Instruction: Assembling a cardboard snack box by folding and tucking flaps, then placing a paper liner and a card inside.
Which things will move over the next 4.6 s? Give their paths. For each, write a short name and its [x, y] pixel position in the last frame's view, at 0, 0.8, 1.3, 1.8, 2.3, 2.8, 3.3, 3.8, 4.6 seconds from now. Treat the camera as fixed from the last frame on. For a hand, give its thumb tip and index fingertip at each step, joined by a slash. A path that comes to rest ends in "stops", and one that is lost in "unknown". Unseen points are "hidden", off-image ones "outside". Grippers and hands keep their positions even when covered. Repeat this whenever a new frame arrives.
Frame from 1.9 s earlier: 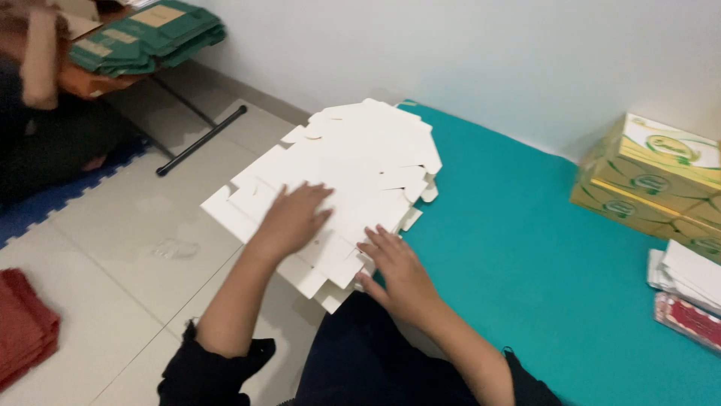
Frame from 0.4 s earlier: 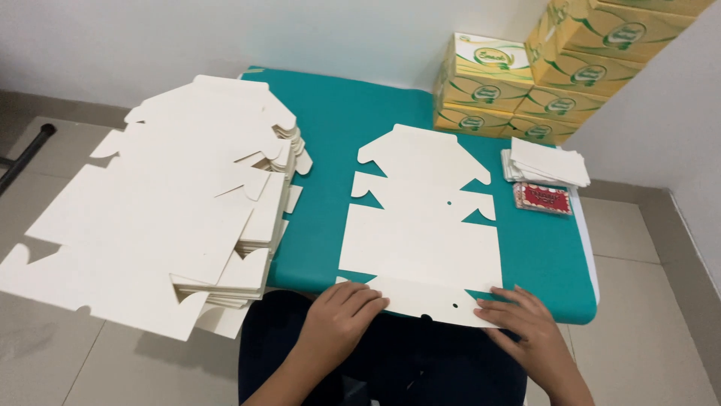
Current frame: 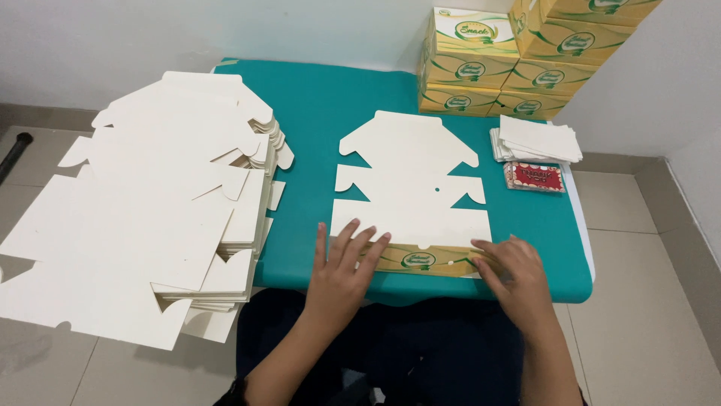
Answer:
white and yellow cardboard snack box blank: [410, 203] [409, 201] [408, 207] [413, 209] [412, 210] [408, 232] [408, 213] stops
left hand: [374, 265]/[386, 237] [406, 308]/[391, 251] [402, 294]/[403, 250] [415, 300]/[411, 249] [405, 295]/[394, 253] [395, 309]/[397, 282] [419, 291]/[399, 240] [418, 297]/[397, 245] [406, 283]/[401, 243]
right hand: [473, 263]/[476, 242] [433, 290]/[433, 258] [428, 293]/[430, 263] [434, 293]/[429, 262] [435, 298]/[437, 279] [436, 309]/[428, 286] [428, 200]/[426, 187] [407, 280]/[411, 248] [407, 279]/[411, 250]

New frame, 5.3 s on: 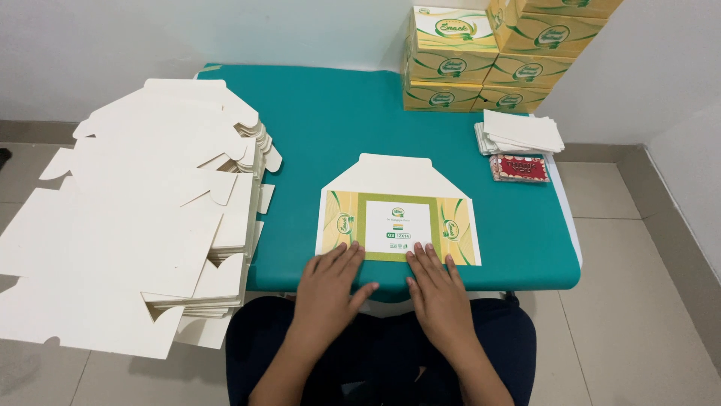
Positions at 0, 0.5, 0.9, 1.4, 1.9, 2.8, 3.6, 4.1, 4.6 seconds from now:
white and yellow cardboard snack box blank: [399, 219] [411, 220] [429, 226] [417, 207] [416, 207] [413, 208] [414, 207] stops
left hand: [378, 284]/[358, 251] [352, 262]/[322, 224] [348, 266]/[330, 231] [357, 230]/[325, 202] [422, 311]/[412, 263] [391, 301]/[368, 264] [396, 308]/[370, 266] [393, 305]/[370, 268] [363, 298]/[355, 276]
right hand: [408, 282]/[411, 253] [454, 270]/[488, 242] [481, 276]/[521, 256] [465, 231]/[494, 204] [429, 269]/[426, 259] [449, 269]/[446, 268] [462, 261]/[461, 258] [484, 219]/[483, 212] [469, 279]/[465, 282]

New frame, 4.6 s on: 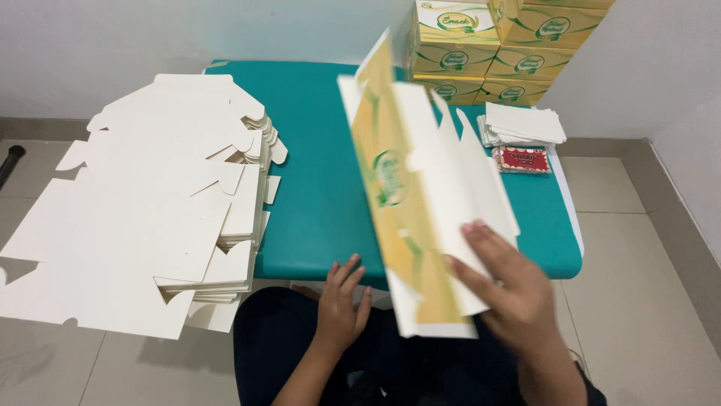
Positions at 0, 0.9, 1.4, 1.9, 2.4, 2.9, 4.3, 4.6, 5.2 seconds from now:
white and yellow cardboard snack box blank: [426, 197] [405, 216] [410, 216] [407, 218] [409, 219] [408, 210] stops
left hand: [368, 289]/[361, 267] [309, 246]/[276, 219] [317, 260]/[314, 240] [321, 269]/[320, 242] [326, 274]/[317, 242] [330, 273]/[317, 242] [339, 277]/[332, 240] [344, 279]/[328, 245] [414, 306]/[401, 244]
right hand: [475, 270]/[471, 272] [360, 291]/[366, 253] [337, 286]/[336, 254] [330, 282]/[324, 251] [332, 284]/[328, 250] [387, 238]/[393, 213] [391, 278]/[401, 251] [388, 278]/[399, 242] [440, 275]/[435, 247]

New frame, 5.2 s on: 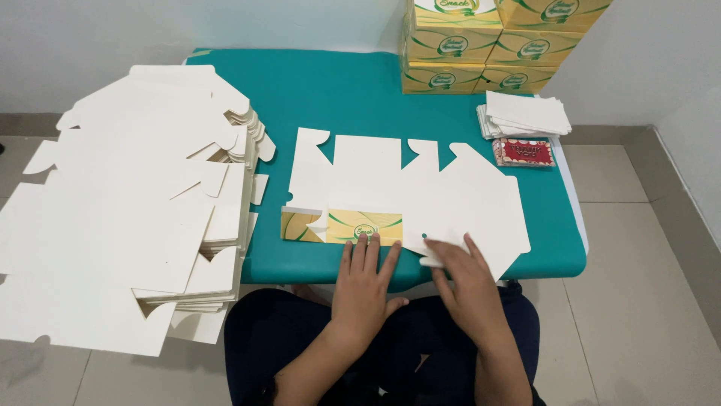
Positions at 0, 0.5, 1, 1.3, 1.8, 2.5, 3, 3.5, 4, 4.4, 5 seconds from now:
white and yellow cardboard snack box blank: [403, 204] [405, 203] [405, 204] [404, 203] [403, 200] [406, 198] [408, 197] [386, 190] [379, 186] [374, 186] [372, 190]
left hand: [408, 301]/[394, 239] [406, 291]/[406, 239] [405, 286]/[405, 239] [404, 285]/[406, 240] [405, 284]/[406, 239] [409, 286]/[409, 237] [419, 288]/[410, 241] [388, 255]/[351, 217] [380, 296]/[369, 273] [357, 290]/[359, 280] [358, 286]/[358, 283]
right hand: [434, 270]/[428, 242] [430, 244]/[436, 229] [437, 273]/[438, 249] [448, 296]/[449, 251] [484, 244]/[502, 229] [457, 258]/[456, 246] [504, 255]/[507, 242] [418, 324]/[406, 292] [396, 295]/[392, 285] [380, 293]/[372, 276] [405, 276]/[394, 269]

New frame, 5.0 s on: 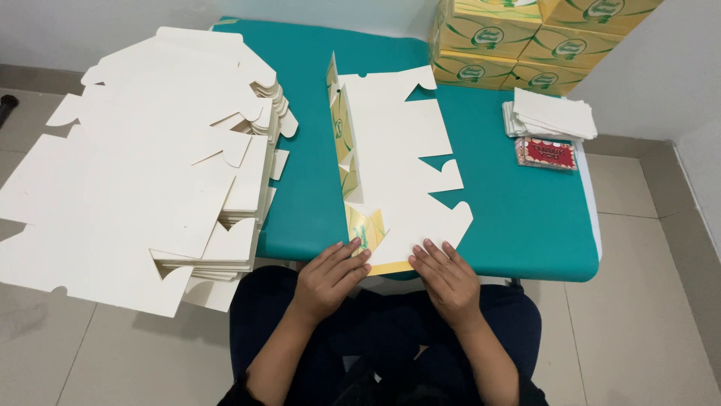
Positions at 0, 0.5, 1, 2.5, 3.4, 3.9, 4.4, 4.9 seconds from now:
white and yellow cardboard snack box blank: [392, 174] [387, 233] [423, 243] [420, 215] [421, 217] [419, 216] [421, 211] [420, 206]
left hand: [369, 268]/[369, 265] [297, 320]/[292, 308] [287, 268]/[256, 234] [335, 254]/[320, 222] [356, 268]/[320, 223] [370, 289]/[350, 237] [380, 284]/[361, 234] [378, 270]/[374, 235]
right hand: [416, 263]/[407, 255] [433, 294]/[419, 274] [410, 295]/[406, 280] [340, 264]/[342, 232] [357, 271]/[356, 240] [362, 282]/[359, 244] [411, 244]/[429, 213] [407, 246]/[408, 227]

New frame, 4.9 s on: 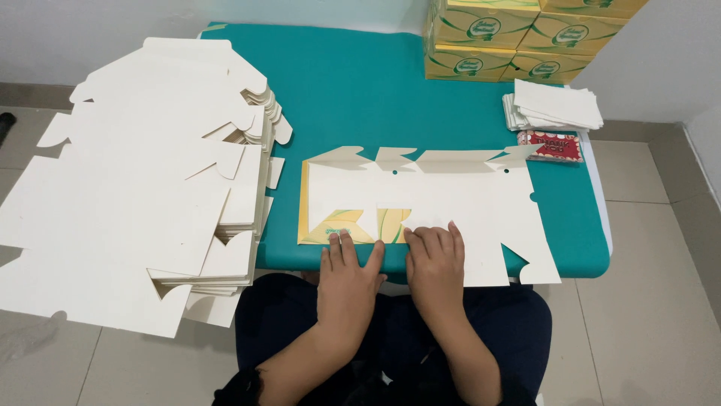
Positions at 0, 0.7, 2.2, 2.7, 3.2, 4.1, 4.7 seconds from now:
left hand: [380, 275]/[375, 240] [397, 286]/[385, 235] [427, 301]/[418, 246] [431, 304]/[430, 241] [425, 293]/[429, 241] stops
right hand: [409, 251]/[409, 231] [426, 297]/[415, 247] [430, 265]/[428, 244] [489, 270]/[490, 251] [455, 282]/[462, 252] [526, 256]/[557, 235] [539, 264]/[551, 248]

